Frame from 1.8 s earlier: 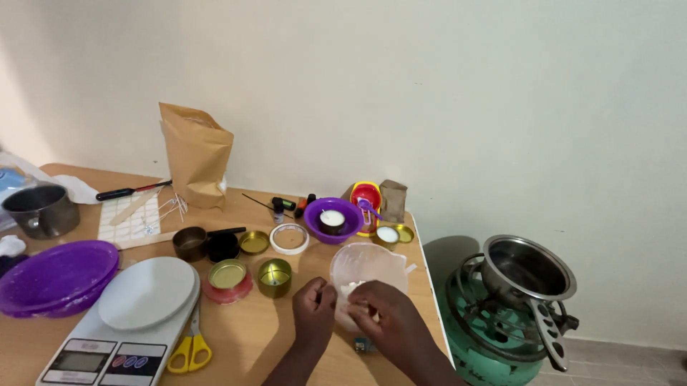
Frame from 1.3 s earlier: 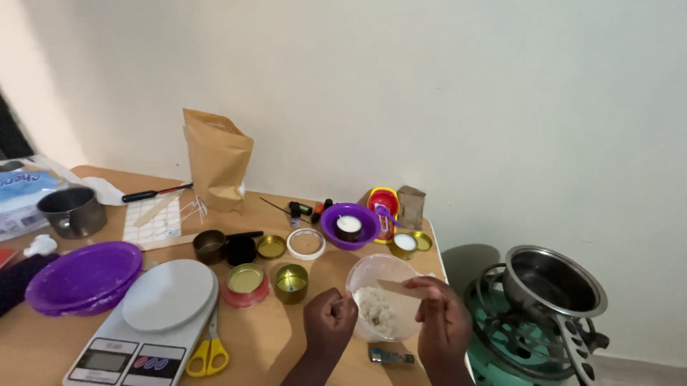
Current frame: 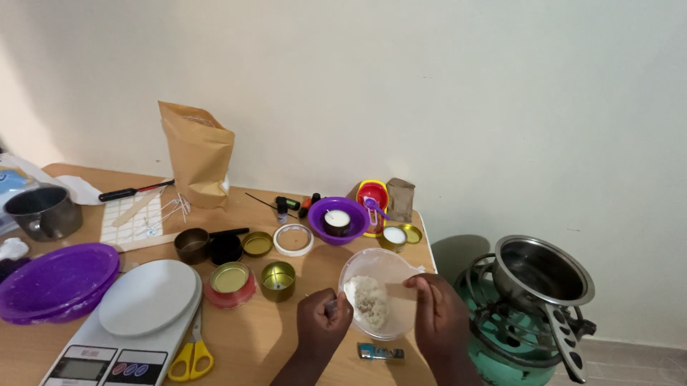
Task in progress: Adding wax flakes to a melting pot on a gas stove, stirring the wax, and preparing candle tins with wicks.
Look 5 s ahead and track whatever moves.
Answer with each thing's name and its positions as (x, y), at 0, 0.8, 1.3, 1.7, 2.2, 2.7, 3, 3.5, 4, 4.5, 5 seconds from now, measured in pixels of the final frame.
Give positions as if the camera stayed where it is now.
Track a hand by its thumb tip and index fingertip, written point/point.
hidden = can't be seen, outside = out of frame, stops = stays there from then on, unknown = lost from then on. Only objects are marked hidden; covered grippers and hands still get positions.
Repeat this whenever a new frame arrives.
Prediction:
clear plastic measuring jug with wax flakes: (379, 293) (376, 289) (373, 287) (376, 290) (374, 287) (372, 288) (373, 288) (372, 288) (369, 282) stops
flat wooden stirring stick: (399, 291) (372, 295) (395, 290) (381, 306) (402, 294) (379, 276) (399, 295) (391, 280) (400, 293) (404, 282) (371, 298)
right hand: (425, 282)/(408, 286) (404, 284)/(385, 291) (419, 294)/(401, 296) (414, 282)/(395, 299) (429, 284)/(410, 290) (395, 281)/(378, 271) (394, 285)/(381, 291) (391, 279)/(381, 276) (417, 271)/(401, 290) (432, 270)/(415, 278) (378, 290)/(365, 290)

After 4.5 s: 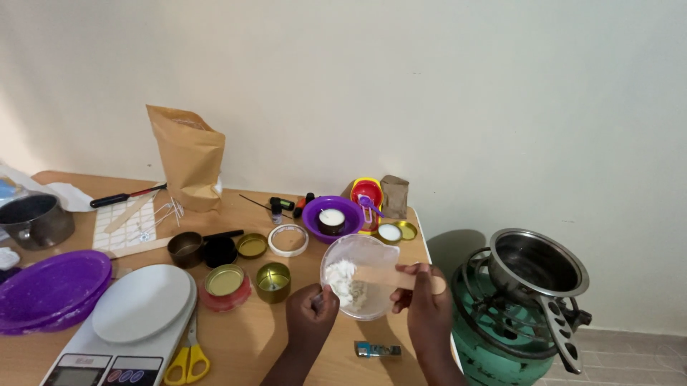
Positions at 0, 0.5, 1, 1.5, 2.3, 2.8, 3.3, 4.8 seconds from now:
clear plastic measuring jug with wax flakes: (360, 277) (362, 276) (365, 279) (356, 270) (361, 290) (366, 291) (367, 289) (393, 314)
flat wooden stirring stick: (397, 279) (364, 296) (375, 300) (362, 302) (360, 271) (372, 275) (389, 282) (440, 334)
left hand: (328, 286)/(315, 314) (333, 288)/(321, 314) (334, 290)/(321, 316) (325, 281)/(316, 311) (331, 290)/(314, 314) (335, 293)/(316, 316) (332, 293)/(314, 315) (356, 329)/(340, 367)
right hand: (424, 266)/(407, 274) (370, 287)/(358, 288) (384, 287)/(381, 284) (356, 303)/(354, 300) (373, 260)/(354, 262) (384, 270)/(371, 269) (417, 273)/(393, 273) (438, 323)/(433, 297)

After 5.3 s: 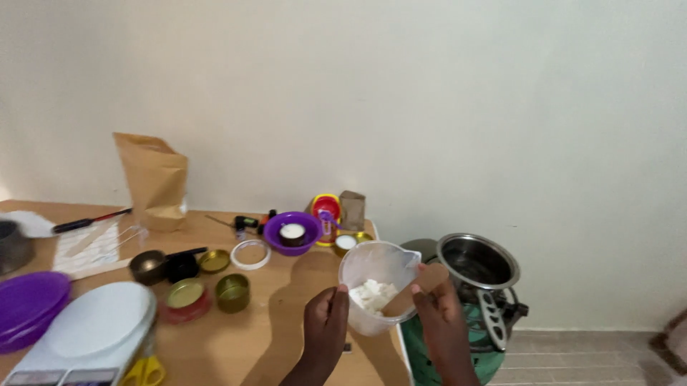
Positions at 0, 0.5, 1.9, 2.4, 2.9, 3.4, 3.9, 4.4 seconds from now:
clear plastic measuring jug with wax flakes: (378, 286) (484, 236) (474, 244) (476, 247) stops
flat wooden stirring stick: (413, 292) (517, 229) (497, 252) (497, 252) (497, 252) (500, 254) (486, 259) (488, 262)
left hand: (342, 287)/(334, 316) (456, 229)/(455, 237) (456, 257)/(449, 249) (455, 259)/(447, 249) (455, 266)/(447, 260) (456, 272)/(449, 260) (452, 270)/(446, 261) (454, 265)/(450, 258)
right hand: (416, 285)/(421, 264) (514, 232)/(524, 219) (506, 253)/(517, 250) (552, 335)/(541, 316) (519, 308)/(515, 302) (499, 262)/(512, 261) (498, 243)/(497, 251) (497, 252)/(496, 263)

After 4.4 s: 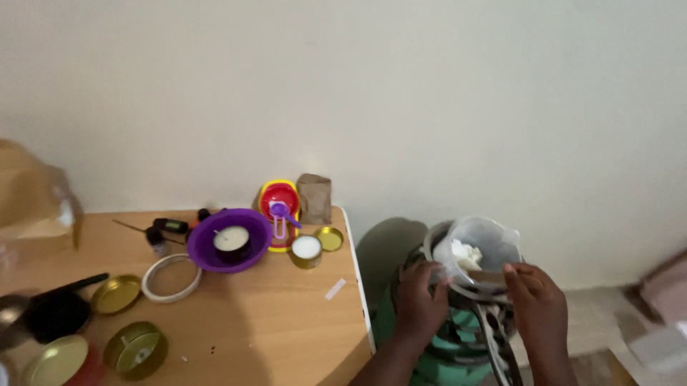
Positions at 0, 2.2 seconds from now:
left hand: (446, 278)/(441, 267) (455, 295)/(447, 285)

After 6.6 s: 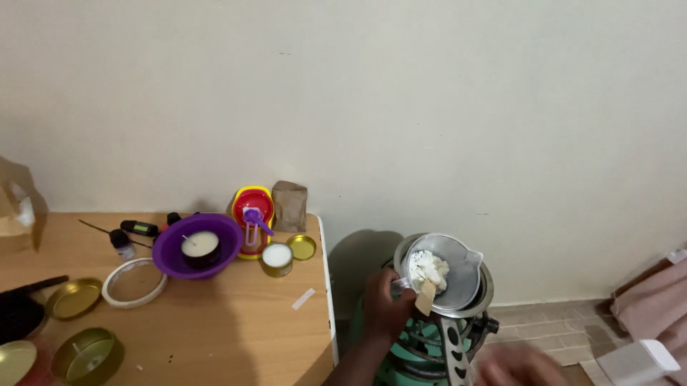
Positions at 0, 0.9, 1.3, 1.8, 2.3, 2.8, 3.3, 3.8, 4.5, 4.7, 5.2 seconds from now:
clear plastic measuring jug with wax flakes: (441, 272) (444, 271) (444, 271) (439, 265) (446, 261) (440, 258) (443, 261) (441, 258) (453, 262) (457, 268) (452, 270)
flat wooden stirring stick: (426, 296) (466, 274) (462, 296) (465, 281) (477, 284) (468, 304) stops
steel saucepan with long handle: (444, 281) (444, 281) (444, 281) (444, 281) (444, 281) (444, 281) (449, 286) (448, 284) (460, 286) (459, 284) (478, 296)
left hand: (410, 292)/(399, 289) (407, 275)/(398, 296) (405, 275)/(404, 290) (401, 271)/(400, 291) (415, 280)/(406, 266) (415, 280)/(406, 267) (417, 280)/(405, 266) (417, 281)/(405, 268) (424, 286)/(412, 269) (421, 283)/(412, 266) (414, 285)/(399, 260)
right hand: (478, 356)/(476, 347) (486, 282)/(475, 274) (486, 293)/(471, 292) (493, 282)/(477, 277) (501, 292)/(487, 278) (469, 352)/(464, 354) (444, 350)/(420, 352) (422, 344)/(416, 374) (433, 344)/(418, 366) (430, 348)/(420, 362) (429, 356)/(431, 349)

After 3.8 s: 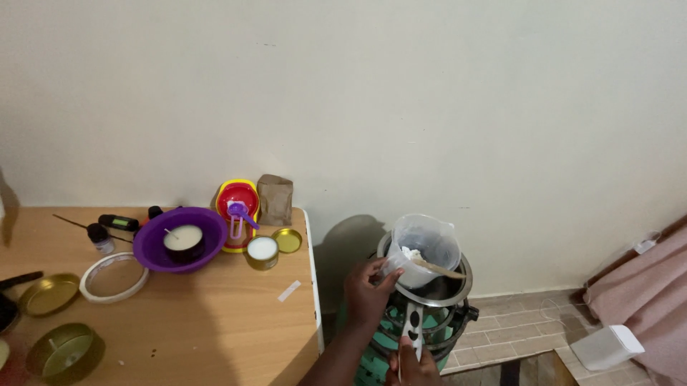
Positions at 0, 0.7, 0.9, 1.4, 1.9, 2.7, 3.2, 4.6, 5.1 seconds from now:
clear plastic measuring jug with wax flakes: (423, 251) (434, 254) (438, 260) (433, 262) (436, 264) (436, 264) (431, 263) (424, 254) (420, 250)
steel saucepan with long handle: (426, 270) (438, 272) (438, 271) (454, 281) (452, 290) (430, 280) (428, 272) (425, 278) (421, 278)
left hand: (400, 272)/(388, 260) (406, 277)/(394, 261) (404, 275)/(395, 258) (397, 276)/(382, 253) (427, 335)/(412, 319) (426, 342)/(413, 321) (395, 338)/(396, 306) (312, 268)/(354, 269) (308, 268)/(342, 261)
right hand: (404, 333)/(398, 361) (415, 333)/(400, 354) (412, 337)/(403, 351) (410, 344)/(413, 338) (430, 344)/(415, 369) (496, 263)/(494, 258) (469, 254)/(477, 262) (477, 242)/(455, 250) (474, 249)/(453, 264)

